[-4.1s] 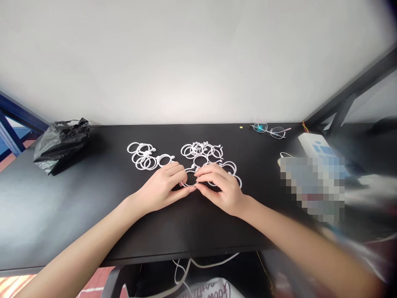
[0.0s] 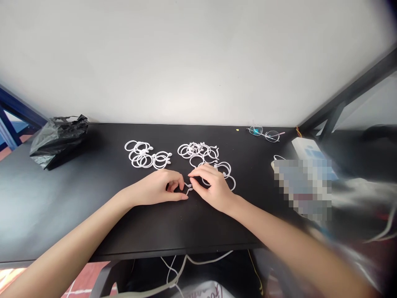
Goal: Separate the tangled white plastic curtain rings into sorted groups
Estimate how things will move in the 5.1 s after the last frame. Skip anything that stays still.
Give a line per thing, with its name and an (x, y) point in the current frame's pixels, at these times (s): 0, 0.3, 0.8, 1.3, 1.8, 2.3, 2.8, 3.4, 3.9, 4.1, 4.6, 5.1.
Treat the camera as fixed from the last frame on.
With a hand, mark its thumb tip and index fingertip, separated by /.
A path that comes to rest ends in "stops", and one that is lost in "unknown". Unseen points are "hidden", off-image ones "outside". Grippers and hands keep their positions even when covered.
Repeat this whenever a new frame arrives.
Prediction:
white plastic curtain ring: (182, 188) (181, 186) (183, 180) (184, 179) (176, 166) (165, 163) (165, 162) (165, 162) (165, 162) (165, 162) hidden hidden
white plastic curtain ring: hidden hidden hidden hidden hidden hidden hidden (200, 182) (197, 184) (197, 188) (181, 168) (177, 173)
white plastic curtain ring: (197, 162) (197, 162) (197, 162) (197, 162) (197, 162) (196, 165) (196, 169) (200, 171) (193, 178) (193, 181) (189, 176) (194, 170)
left hand: (187, 199)/(180, 193) (181, 194)/(175, 192) (189, 186)/(191, 175) (190, 188)/(196, 178) (182, 173)/(187, 158) (173, 165)/(174, 155) (178, 169)/(181, 159) (193, 188)/(198, 168) (193, 187)/(201, 185) (189, 192)/(202, 190) (174, 168)/(185, 158) (177, 161)/(186, 154)
right hand: (192, 178)/(188, 181) (188, 188)/(187, 186) (193, 179)/(189, 182) (194, 180)/(194, 186) (194, 177)/(192, 169) (200, 174)/(196, 175) (203, 170)/(195, 172) (206, 174)/(199, 177) (202, 177)/(197, 180) (200, 178)/(196, 180) (195, 182)/(190, 188) (195, 178)/(192, 184)

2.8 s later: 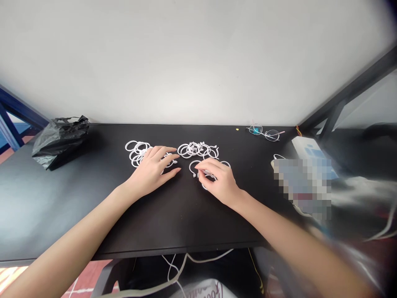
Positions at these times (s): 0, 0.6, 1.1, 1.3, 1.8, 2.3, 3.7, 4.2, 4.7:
white plastic curtain ring: hidden (199, 181) (196, 183) (196, 187) (181, 167) (176, 173) (181, 173) (183, 176) (183, 177)
white plastic curtain ring: (196, 168) (199, 170) (193, 177) (192, 180) (189, 175) (194, 169) (188, 176) stops
left hand: (178, 168)/(181, 158) (193, 187)/(198, 167) (192, 186)/(201, 184) (189, 191)/(202, 189) (174, 168)/(185, 157) (176, 160)/(185, 153) (179, 163)/(170, 180) (182, 164)/(174, 182) (191, 187)/(194, 168)
right hand: (202, 169)/(194, 172) (205, 173)/(198, 176) (201, 176)/(197, 178) (200, 177)/(196, 179) (194, 181)/(189, 187) (195, 177)/(192, 183) (193, 183)/(187, 178) (195, 184)/(191, 178) (196, 180)/(192, 181)

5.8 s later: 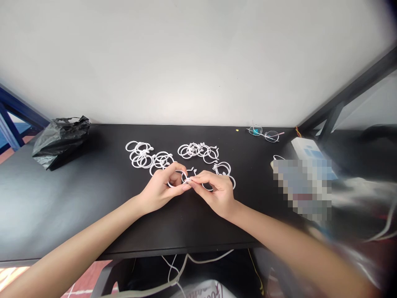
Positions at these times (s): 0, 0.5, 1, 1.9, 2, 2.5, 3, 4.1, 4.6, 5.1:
white plastic curtain ring: (177, 180) (177, 177) (165, 165) (165, 163) (166, 163) (166, 163) hidden hidden hidden hidden
white plastic curtain ring: (189, 176) (189, 176) (189, 176) (190, 177) (191, 176) (191, 177) (188, 175) (185, 171) stops
left hand: (190, 183)/(185, 178) (189, 181)/(185, 175) (178, 168)/(173, 162) (185, 180)/(186, 173) (190, 189)/(189, 182) (189, 186)/(187, 185) (187, 181)/(185, 183) (183, 175)/(182, 172) (187, 175)/(191, 167) (187, 175)/(192, 168)
right hand: (192, 183)/(190, 186) (192, 181)/(189, 182) (183, 199)/(182, 188) (191, 182)/(185, 176) (191, 182)/(186, 176) (190, 184)/(186, 179) (190, 181)/(188, 173) (196, 171)/(195, 170) (194, 175)/(193, 170) (194, 175)/(195, 173)

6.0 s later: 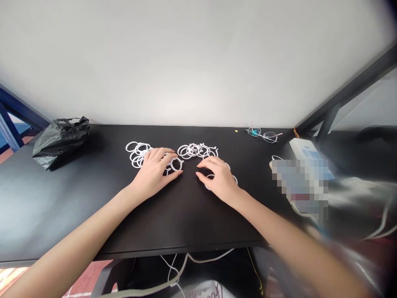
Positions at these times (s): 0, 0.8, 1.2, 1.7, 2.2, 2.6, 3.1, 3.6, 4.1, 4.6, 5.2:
white plastic curtain ring: hidden hidden (201, 168) (195, 172) (188, 175) (181, 176) (181, 173) (180, 177) stops
left hand: (180, 169)/(179, 159) (182, 172)/(183, 163) (184, 176)/(188, 170) (185, 179)/(191, 173) (188, 181)/(182, 184) (189, 184)/(180, 182) (187, 180)/(188, 168) (190, 184)/(187, 176) (191, 184)/(184, 179) stops
right hand: (199, 171)/(197, 169) (204, 170)/(195, 171) (199, 172)/(194, 173) (195, 176)/(193, 179) (191, 180)/(191, 178) (193, 181)/(189, 179) (194, 177)/(189, 176) (192, 180)/(190, 180) (191, 181)/(190, 183) stops

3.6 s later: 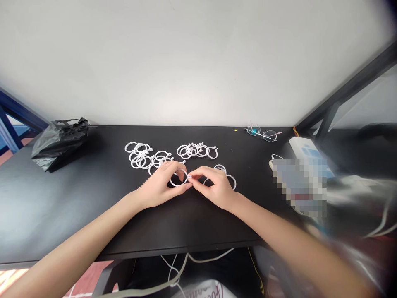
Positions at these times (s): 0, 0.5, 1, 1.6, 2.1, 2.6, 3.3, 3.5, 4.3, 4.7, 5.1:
right hand: (192, 180)/(189, 180) (191, 181)/(189, 183) (191, 181)/(190, 185) (191, 182)/(189, 184) (192, 177)/(190, 178) (193, 177)/(190, 177) (194, 177)/(191, 173) (194, 175)/(192, 173) (196, 174)/(194, 175) (197, 173)/(194, 176) (201, 169)/(197, 176)

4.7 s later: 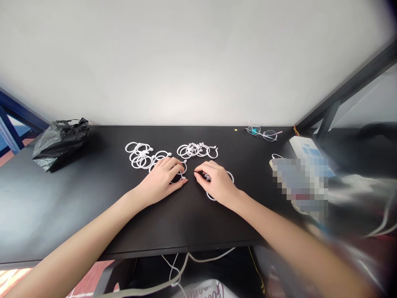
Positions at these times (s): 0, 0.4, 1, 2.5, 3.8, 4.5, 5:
white plastic curtain ring: (207, 176) (209, 174) (196, 172) (190, 175) (188, 173) (188, 176) (188, 181)
left hand: (185, 179)/(184, 175) (185, 179)/(184, 175) (185, 175)/(190, 169) (188, 177)/(188, 177) (189, 178)/(187, 176) (189, 182)/(190, 180) (191, 187)/(191, 184)
right hand: (197, 172)/(195, 176) (201, 168)/(197, 175) (183, 220)/(187, 202) (183, 197)/(188, 192) (189, 185)/(187, 184) (187, 186)/(187, 188) (188, 188)/(190, 193)

